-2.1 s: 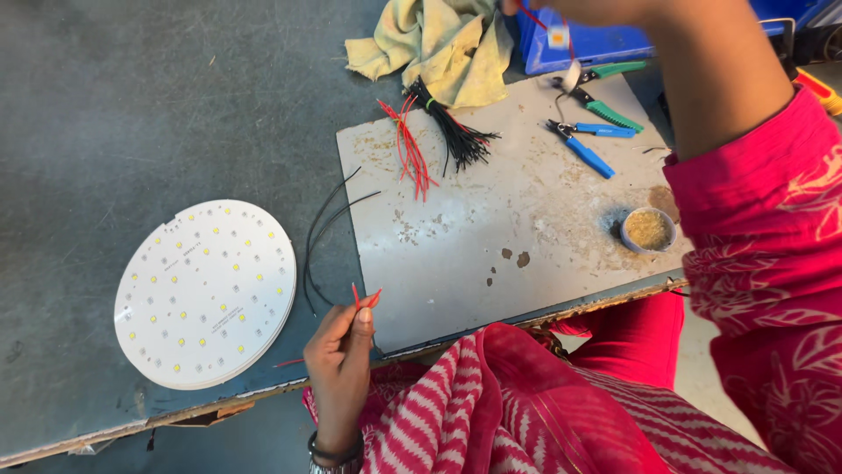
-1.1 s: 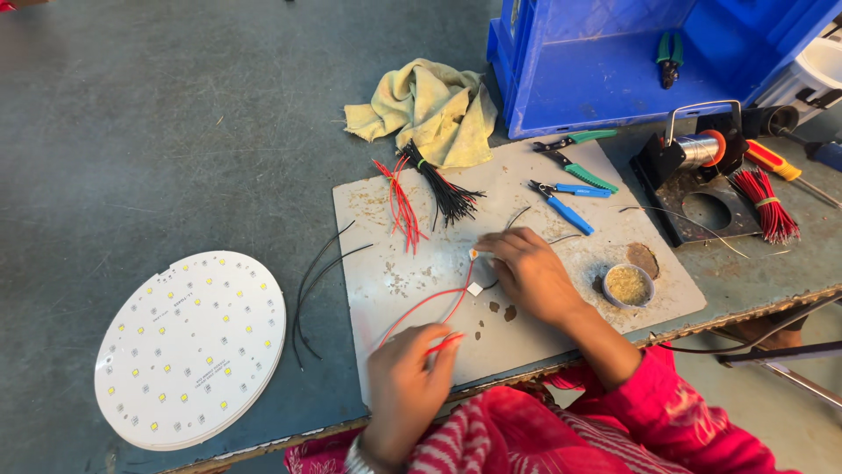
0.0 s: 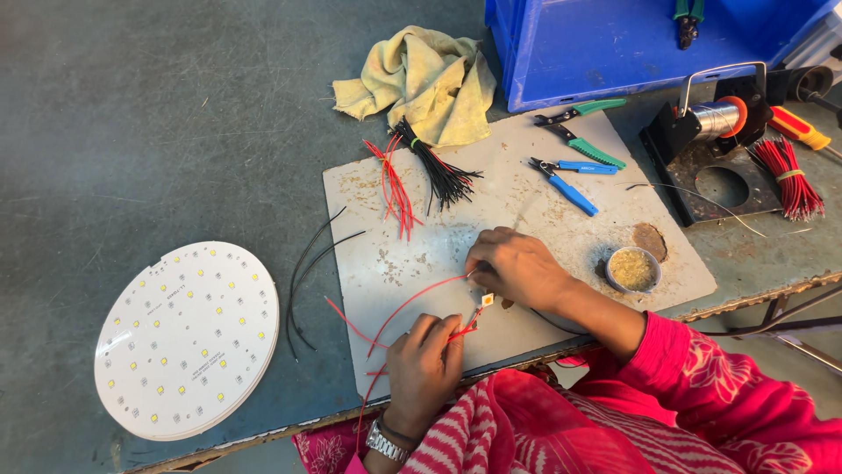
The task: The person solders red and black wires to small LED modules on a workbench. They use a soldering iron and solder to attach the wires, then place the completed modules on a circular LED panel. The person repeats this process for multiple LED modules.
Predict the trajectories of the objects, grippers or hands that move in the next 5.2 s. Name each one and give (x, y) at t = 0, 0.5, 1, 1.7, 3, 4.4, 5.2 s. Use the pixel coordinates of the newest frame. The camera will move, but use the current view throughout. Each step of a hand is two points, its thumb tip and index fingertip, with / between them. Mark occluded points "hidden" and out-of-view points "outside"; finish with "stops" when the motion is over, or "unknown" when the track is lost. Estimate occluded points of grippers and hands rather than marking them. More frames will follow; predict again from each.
blue soldering iron: hidden hidden outside hidden (587, 272) (661, 284) (589, 309)
pair of red wires: (382, 353) (378, 339) (365, 339) (369, 346) (376, 341) (388, 341) (388, 351)
short red wire: (412, 299) (459, 289) (463, 286) (456, 303) (442, 307) (399, 304) (399, 304)
left hand: (459, 333)/(458, 317) (457, 310)/(452, 290) (444, 310)/(439, 306) (449, 326)/(444, 322) (458, 321)/(452, 318) (473, 327)/(461, 325) (469, 337)/(461, 332)
right hand: (478, 280)/(475, 269) (528, 281)/(513, 269) outside outside (552, 271)/(549, 266) (630, 272)/(622, 268) (563, 307)/(558, 298)

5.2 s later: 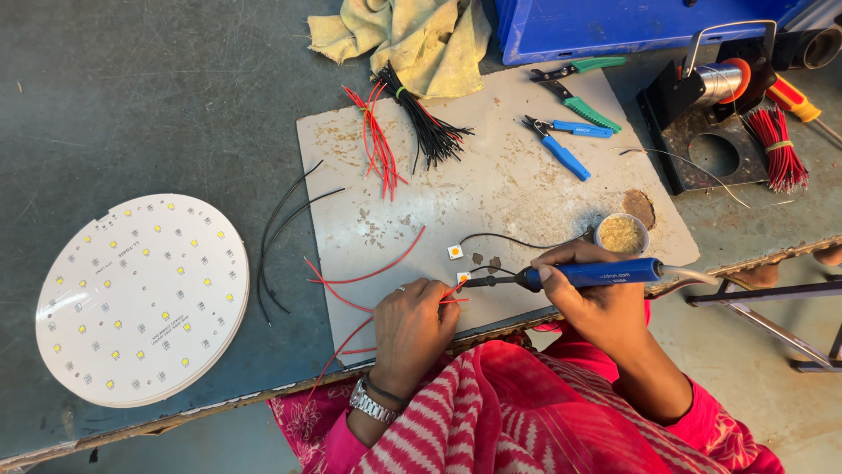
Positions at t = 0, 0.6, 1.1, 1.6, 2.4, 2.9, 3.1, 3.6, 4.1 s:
blue soldering iron: (572, 275) (569, 279) (584, 264) (527, 284) (545, 211) (655, 247) (655, 240) (589, 273) (578, 276)
small round flux tin: (620, 236) (620, 236) (620, 236) (620, 236) (620, 236) (615, 241) (612, 239) (537, 289) (524, 301)
small square LED module: (463, 278) (453, 253) stops
pair of red wires: (366, 315) (310, 315) (287, 250) (352, 300) (343, 312) (452, 291) (473, 294) (493, 309) (492, 307)
short red wire: (379, 271) (379, 271) (284, 255) (332, 237) stops
short red wire: (447, 294) (333, 281) (398, 260) stops
left hand: (450, 302)/(441, 297) (396, 272)/(393, 272) (370, 197)/(363, 179) (427, 275)/(429, 253) (416, 281)/(416, 269) (451, 297)/(451, 284) (466, 302)/(466, 292) (486, 313)/(480, 316) (491, 313)/(482, 316)
right hand: (546, 273)/(542, 264) (543, 274)/(538, 264) (567, 274)/(563, 243) (508, 307)/(513, 278) (523, 225)/(528, 208) (577, 278)/(645, 242) (575, 268)/(639, 239) (518, 326)/(571, 289) (513, 336)/(559, 297)

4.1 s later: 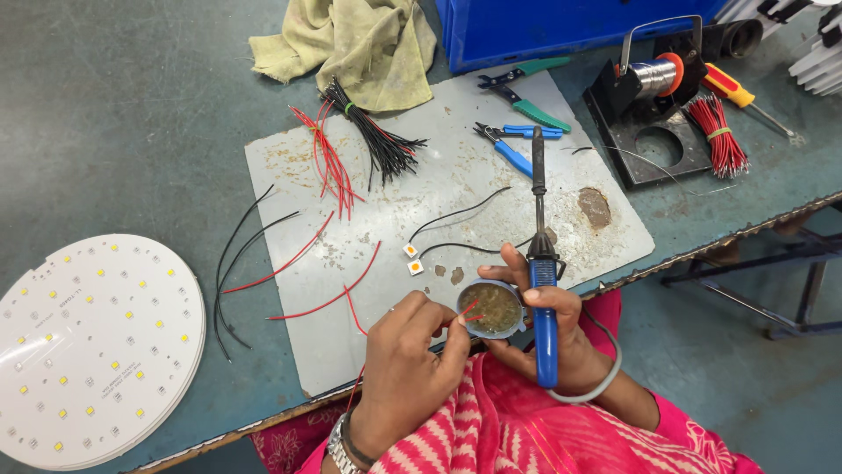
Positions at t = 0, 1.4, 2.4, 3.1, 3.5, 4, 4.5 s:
blue soldering iron: (543, 276) (532, 280) (595, 231) (587, 238) (592, 241) (598, 231) (578, 232)
small round flux tin: (489, 309) (484, 312) (542, 246) (553, 240) (553, 240) (553, 240) hidden
pair of red wires: (460, 317) (437, 316) (346, 311) (327, 313) (335, 314) (347, 311) (352, 306)
left hand: (460, 323)/(452, 327) (444, 316)/(436, 317) (362, 283)/(356, 284) (412, 299)/(402, 291) (423, 304)/(413, 288) (427, 299)/(417, 288) (431, 298)/(422, 285)
right hand: (488, 342)/(525, 301) (479, 345)/(514, 300) (525, 278)/(576, 235) (519, 279)/(567, 248) (536, 275)/(574, 246) (586, 237)/(585, 202) (539, 227)/(540, 225)

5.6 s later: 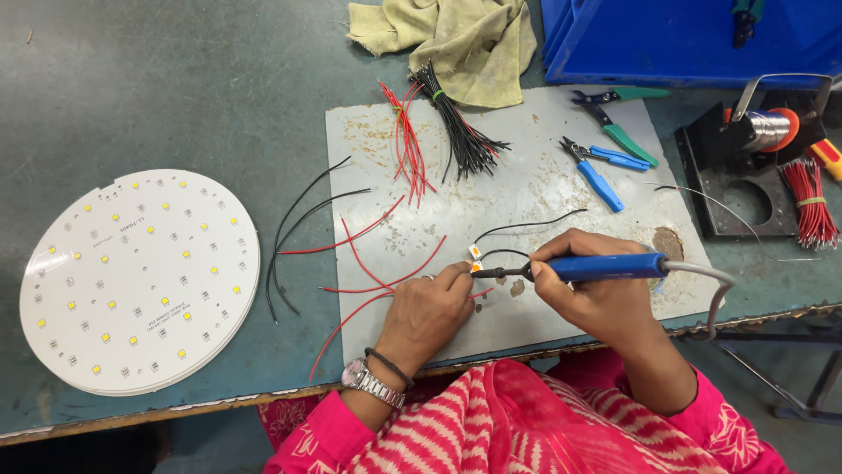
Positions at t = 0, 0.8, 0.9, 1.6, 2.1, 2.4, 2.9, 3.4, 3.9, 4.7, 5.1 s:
blue soldering iron: (579, 269) (579, 266) (578, 266) (581, 267) (573, 267) (583, 267) (600, 261) (606, 233) (508, 236) (494, 253) (491, 257)
small square LED module: (474, 252) (474, 252) (474, 252) (474, 252) (474, 252) (474, 252) (474, 252) (474, 252) (476, 252) (475, 276) (473, 277)
small square LED module: (476, 267) (477, 266) (477, 266) (477, 266) (477, 266) (476, 267) (475, 266) (483, 272) (437, 229) (428, 232) (428, 232)
pair of red wires: (387, 290) (387, 288) (387, 288) (388, 288) (387, 288) (388, 287) (386, 287) (384, 285) (358, 293) (368, 275) (372, 274)
short black wire: (530, 222) (530, 222) (530, 222) (530, 222) (530, 222) (530, 222) (530, 222) (530, 222) (540, 213) (577, 273) (577, 272)
left hand: (466, 298)/(459, 287) (467, 298)/(460, 285) (468, 296)/(461, 284) (469, 296)/(463, 282) (470, 298)/(463, 279) (470, 297)/(463, 280) (467, 295)/(463, 278) (465, 299)/(461, 284) (430, 255)/(425, 238) (450, 292)/(450, 285) (455, 298)/(453, 289)
right hand: (538, 265)/(540, 256) (535, 262)/(538, 253) (533, 263)/(536, 254) (538, 262)/(539, 255) (533, 263)/(533, 255) (539, 263)/(540, 254) (555, 254)/(556, 245) (580, 241)/(592, 207) (499, 262)/(496, 221) (480, 282)/(478, 249) (477, 285)/(476, 249)

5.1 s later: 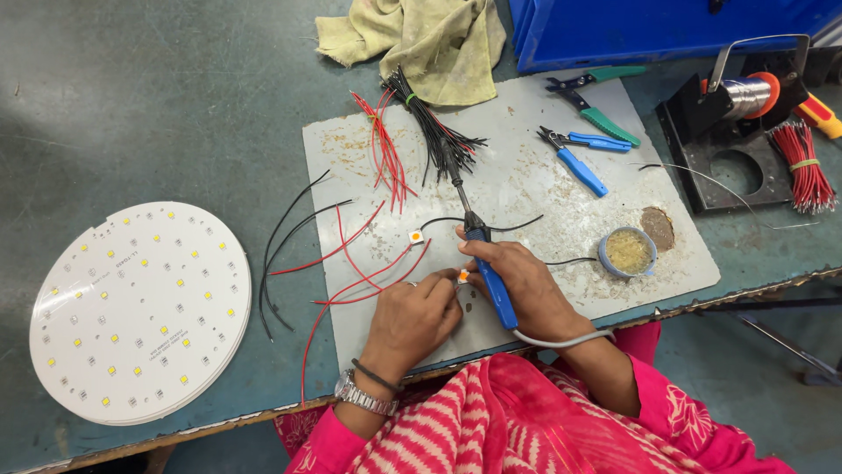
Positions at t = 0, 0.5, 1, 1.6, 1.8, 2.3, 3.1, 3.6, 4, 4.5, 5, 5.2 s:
blue soldering iron: (483, 253) (560, 254) (602, 276) (578, 277) (574, 279) (580, 278) (576, 277) (593, 268) (542, 263) (543, 230) (515, 236) (522, 230)
small square LED module: (463, 276) (464, 275) (465, 273) (466, 272) (466, 272) (468, 271) (465, 272) (465, 273) (417, 233) (435, 239) (446, 284) (452, 278)
pair of red wires: (368, 282) (369, 282) (369, 278) (368, 277) (368, 277) (370, 276) (369, 277) (368, 276) (340, 305) (466, 248) (469, 270) (481, 256)
short black wire: (568, 261) (505, 260) (505, 260) (505, 260) (505, 260) (505, 260) (505, 260) (492, 239) (482, 222) (413, 191) (386, 259) (371, 259)
left hand: (452, 297)/(449, 288) (452, 293)/(451, 283) (454, 292)/(454, 279) (456, 292)/(455, 279) (456, 292)/(455, 279) (458, 292)/(457, 282) (455, 291)/(454, 285) (453, 292)/(451, 287) (424, 260)/(428, 257) (424, 251)/(427, 248) (442, 292)/(438, 281) (436, 296)/(437, 285)
right hand: (473, 282)/(466, 247) (540, 267)/(542, 229) (567, 266)/(564, 264) (537, 270)/(536, 269) (533, 272)/(532, 270) (540, 271)/(538, 269) (534, 272)/(533, 270) (553, 260)/(548, 251) (500, 297)/(526, 260) (482, 268)/(529, 228) (496, 268)/(500, 235) (502, 258)/(505, 226)

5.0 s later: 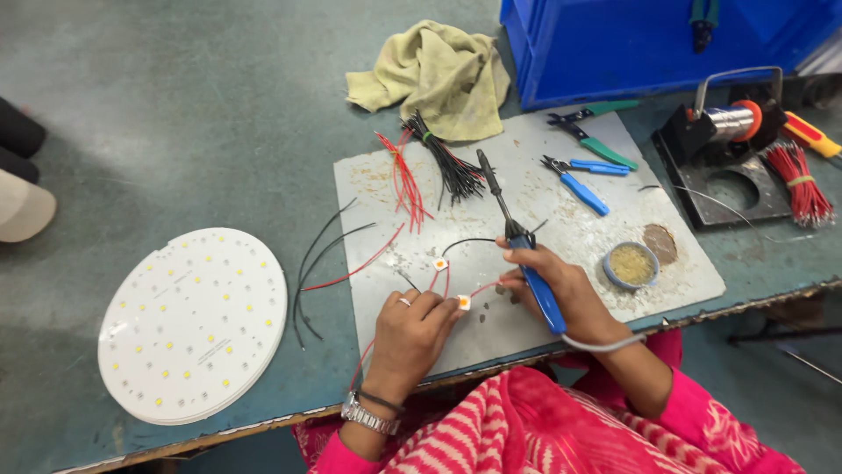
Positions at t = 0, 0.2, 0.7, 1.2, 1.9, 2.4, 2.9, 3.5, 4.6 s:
blue soldering iron: (526, 257) (533, 251) (549, 252) (621, 292) (601, 309) (606, 307) (620, 303) (616, 292) (659, 295)
small square LED module: (463, 303) (469, 298) (487, 293) (484, 304) (489, 303) (488, 302) stops
pair of red wires: (484, 288) (495, 276) (517, 271) (531, 264) stops
short black wire: (407, 278) (393, 278) (385, 319) (386, 311) (389, 313) (388, 313) (367, 277) (338, 228) (338, 228)
left hand: (459, 311)/(455, 300) (454, 316)/(455, 305) (461, 316)/(458, 312) (472, 323)/(468, 316) (478, 322)/(475, 309) (478, 323)/(475, 311) (436, 295)/(430, 291) (441, 247)/(457, 248) (420, 247)/(411, 244)
right hand: (510, 287)/(512, 256) (516, 278)/(516, 247) (530, 275)/(531, 244) (604, 304)/(607, 266) (571, 304)/(567, 297) (576, 303)/(570, 294) (592, 295)/(587, 286) (593, 286)/(589, 274) (647, 284)/(642, 276)

